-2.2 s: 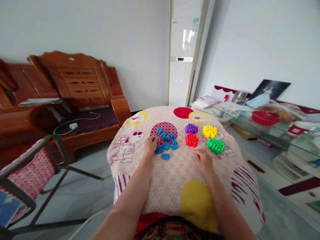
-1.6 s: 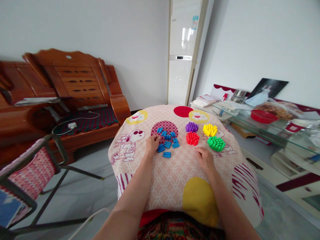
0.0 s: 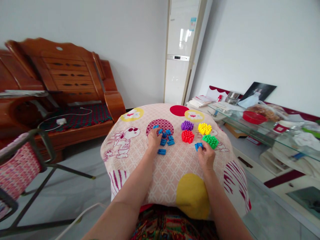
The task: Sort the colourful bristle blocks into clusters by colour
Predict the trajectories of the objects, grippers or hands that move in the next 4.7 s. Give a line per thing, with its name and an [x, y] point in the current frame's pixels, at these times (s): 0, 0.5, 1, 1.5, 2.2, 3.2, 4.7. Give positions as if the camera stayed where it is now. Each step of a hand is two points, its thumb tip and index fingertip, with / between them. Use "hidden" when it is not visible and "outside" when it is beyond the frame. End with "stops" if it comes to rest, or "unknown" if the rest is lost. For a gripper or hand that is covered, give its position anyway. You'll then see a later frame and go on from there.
left hand: [160, 134]/[160, 129] [177, 141]/[180, 138] [190, 148]/[194, 145] [192, 149]/[196, 144] [193, 150]/[196, 146] [156, 128]/[155, 127] [189, 152]/[189, 144]

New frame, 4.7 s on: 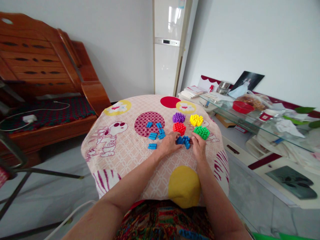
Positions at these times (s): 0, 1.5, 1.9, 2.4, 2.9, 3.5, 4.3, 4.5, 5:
blue bristle block: [162, 136] [162, 136] [162, 136] [162, 136] [162, 136] [162, 136] [182, 144] [184, 146] hidden
blue bristle block: [162, 131] hidden [162, 130] [180, 135] hidden hidden hidden hidden hidden
left hand: [180, 145]/[181, 136] [166, 133]/[169, 127] [163, 132]/[163, 128] [184, 136]/[189, 135] [183, 139]/[187, 141] [164, 137]/[165, 134] [184, 148]/[186, 146] [185, 150]/[187, 147] [182, 147]/[186, 142]

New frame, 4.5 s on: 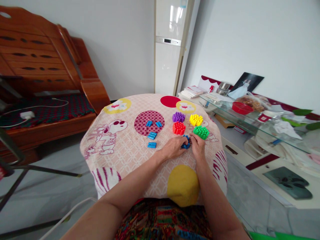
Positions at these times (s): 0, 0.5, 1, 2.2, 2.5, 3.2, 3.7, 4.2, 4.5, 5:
blue bristle block: [152, 145] [152, 145] [152, 145] [152, 145] [152, 145] [152, 145] [152, 145] [172, 136] [185, 136] [192, 136]
blue bristle block: [152, 135] [152, 135] hidden [177, 147] [179, 145] hidden hidden hidden hidden hidden
left hand: [184, 149]/[187, 146] [182, 146]/[185, 142] [158, 130]/[155, 129] [176, 154]/[179, 146] [181, 152]/[180, 142] [182, 151]/[180, 140] [156, 141]/[151, 139] [171, 140]/[171, 139] [184, 140]/[184, 136] [190, 138]/[189, 138]
right hand: [192, 137]/[189, 135] [192, 137]/[188, 135] [192, 137]/[189, 135] [192, 137]/[188, 135] [192, 137]/[188, 135] [192, 138]/[189, 135] [193, 138]/[189, 135] [193, 137]/[190, 135] [197, 136]/[194, 133] [201, 139]/[197, 133]

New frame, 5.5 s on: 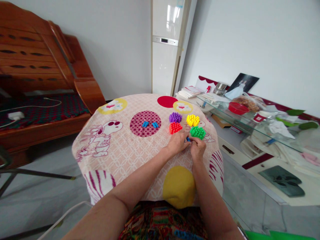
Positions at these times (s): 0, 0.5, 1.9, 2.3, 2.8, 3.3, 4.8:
blue bristle block: [155, 125] [155, 125] [162, 136] [162, 137] [172, 139] [173, 143] hidden
blue bristle block: [146, 124] [146, 124] [146, 124] [146, 124] [146, 124] [146, 124] [174, 144]
left hand: [190, 142]/[188, 139] [188, 143]/[187, 140] [164, 139]/[162, 138] [164, 139]/[163, 139] [174, 142]/[173, 139] [158, 127]/[156, 125] [174, 149]/[175, 147]

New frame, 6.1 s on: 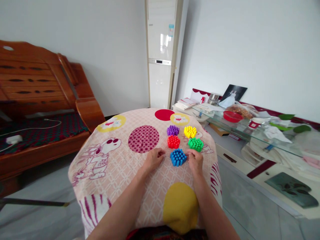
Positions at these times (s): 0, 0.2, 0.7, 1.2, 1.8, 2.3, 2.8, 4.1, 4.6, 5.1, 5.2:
cluster of red bristle blocks: [174, 142] [174, 142] [174, 142] [174, 142] [158, 137] [155, 132] [152, 130] hidden hidden [145, 134] [143, 133]
cluster of green bristle blocks: [195, 144] [195, 144] [195, 144] [195, 144] [168, 146] [148, 157] stops
cluster of purple bristle blocks: [173, 131] [173, 131] [173, 131] [173, 131] [173, 131] [173, 131] [160, 143] [146, 141] stops
cluster of yellow bristle blocks: [190, 132] [190, 132] [190, 132] [190, 132] [190, 132] [190, 132] [190, 132] [190, 132] [167, 142] [159, 142] [159, 142]
cluster of blue bristle blocks: [178, 157] [178, 157] [178, 157] [182, 153] [152, 148] [144, 155] [144, 155] hidden hidden hidden hidden
left hand: [163, 156]/[165, 155] [162, 156]/[165, 155] [163, 156]/[165, 155] [187, 169]/[190, 153] [152, 137]/[151, 131] [149, 135]/[146, 130] [149, 133]/[148, 128] unknown
right hand: [190, 154]/[186, 151] [190, 154]/[185, 152] [190, 155]/[185, 152] [204, 144]/[205, 140] [163, 139]/[162, 133] [172, 124]/[172, 123] [158, 136]/[154, 133] [181, 133]/[181, 131] [172, 137]/[170, 136] [165, 128]/[163, 126] [173, 125]/[173, 124]

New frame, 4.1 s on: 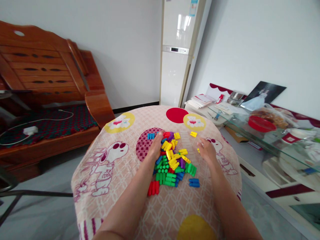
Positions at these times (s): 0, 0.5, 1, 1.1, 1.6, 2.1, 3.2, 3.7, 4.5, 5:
cluster of yellow bristle blocks: [173, 153] [180, 153] [171, 152] [171, 152] [170, 150] [166, 151] stops
yellow bristle block: hidden hidden hidden hidden hidden [171, 133] [171, 133] [171, 133] [171, 133] [187, 130]
right hand: [197, 143]/[196, 138] [187, 147]/[183, 144] [179, 137]/[177, 133] [189, 133]/[188, 129] [176, 133]/[174, 133] [180, 133]/[177, 131] [208, 136]/[206, 134] [207, 137]/[206, 135] [172, 141]/[168, 136] [189, 133]/[186, 131]

